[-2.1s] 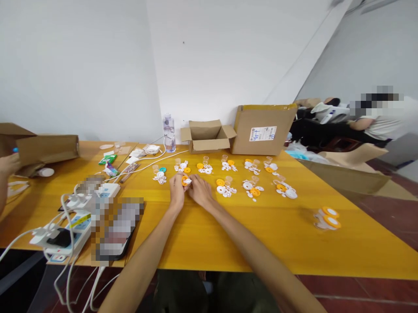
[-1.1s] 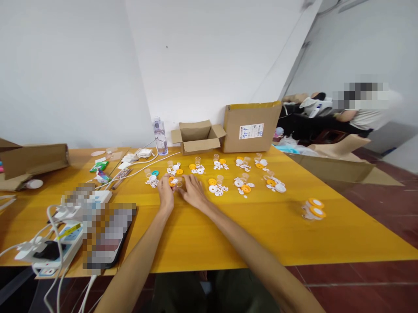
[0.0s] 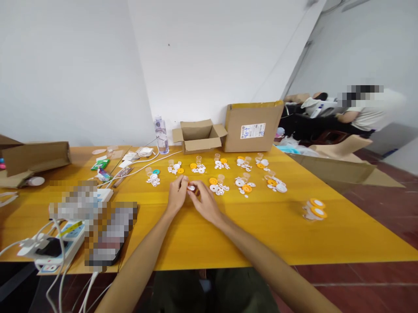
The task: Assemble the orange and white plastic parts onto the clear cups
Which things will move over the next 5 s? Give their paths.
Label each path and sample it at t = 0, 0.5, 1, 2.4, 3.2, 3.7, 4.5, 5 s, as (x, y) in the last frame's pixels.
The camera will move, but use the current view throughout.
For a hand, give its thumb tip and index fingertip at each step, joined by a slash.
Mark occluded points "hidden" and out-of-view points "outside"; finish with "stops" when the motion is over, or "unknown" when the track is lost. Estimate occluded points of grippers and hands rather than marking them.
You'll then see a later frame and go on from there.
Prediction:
left hand: (188, 178)/(187, 187) (197, 181)/(193, 193) (196, 181)/(193, 194) (187, 177)/(187, 191) (189, 189)/(190, 195) (194, 186)/(194, 192) (194, 197)/(194, 188) (193, 201)/(192, 192)
right hand: (189, 191)/(185, 187) (195, 189)/(191, 191) (194, 192)/(192, 195) (194, 192)/(190, 194) (194, 191)/(192, 195) (194, 192)/(192, 194) (193, 193)/(189, 195) (193, 195)/(189, 196)

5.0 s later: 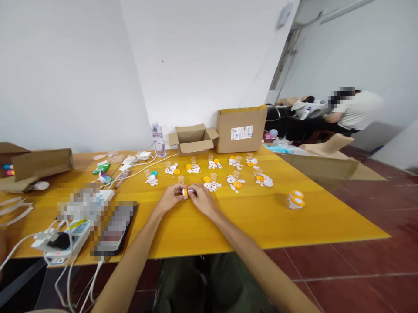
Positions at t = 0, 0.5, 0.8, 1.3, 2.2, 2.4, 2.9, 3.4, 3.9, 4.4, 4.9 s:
left hand: (189, 198)/(188, 191) (186, 196)/(184, 191) (183, 196)/(182, 190) (183, 197)/(183, 190) (187, 190)/(188, 192) stops
right hand: (189, 193)/(185, 194) (188, 192)/(185, 194) (189, 191)/(186, 193) (189, 192)/(188, 194) (189, 195)/(186, 196) (187, 192)/(184, 193) (188, 189)/(186, 194) (188, 186)/(189, 197) stops

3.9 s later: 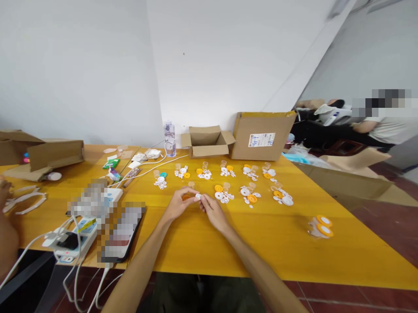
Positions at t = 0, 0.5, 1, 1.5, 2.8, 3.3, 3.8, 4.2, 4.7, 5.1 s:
left hand: (200, 197)/(199, 196) (200, 199)/(198, 197) (198, 196)/(199, 194) (195, 197)/(198, 199) (194, 191)/(196, 195) (197, 194)/(198, 193) (199, 197)/(198, 196) (197, 195)/(198, 195) (189, 194)/(193, 195) (188, 194)/(192, 195)
right hand: (200, 195)/(199, 207) (200, 195)/(199, 207) (202, 194)/(201, 207) (204, 191)/(201, 202) (199, 195)/(196, 197) (199, 195)/(196, 201) (200, 194)/(201, 206) (201, 193)/(201, 206) (199, 196)/(199, 202) (200, 200)/(199, 200)

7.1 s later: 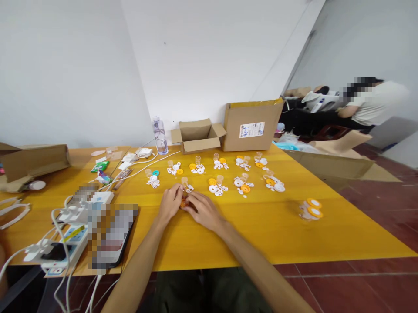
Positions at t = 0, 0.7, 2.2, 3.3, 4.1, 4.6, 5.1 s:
orange plastic lid: (184, 203) (187, 197) (196, 192) stops
left hand: (182, 186)/(185, 193) (182, 186)/(185, 193) (188, 206)/(193, 203) (191, 208)/(188, 204) (194, 207)/(189, 209) stops
right hand: (185, 207)/(185, 209) (188, 200)/(187, 201) (198, 196)/(193, 197) (189, 204)/(188, 205) (192, 207)/(190, 207) stops

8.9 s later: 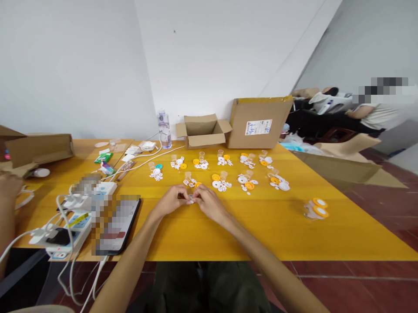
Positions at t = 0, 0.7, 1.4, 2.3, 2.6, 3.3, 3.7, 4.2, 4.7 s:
left hand: (195, 202)/(188, 205) (194, 203)/(187, 205) (194, 203)/(188, 204) (191, 202)/(190, 203) (191, 201)/(190, 203) (187, 199)/(190, 203) (191, 199)/(190, 202) (185, 192)/(187, 195) (186, 190)/(188, 194)

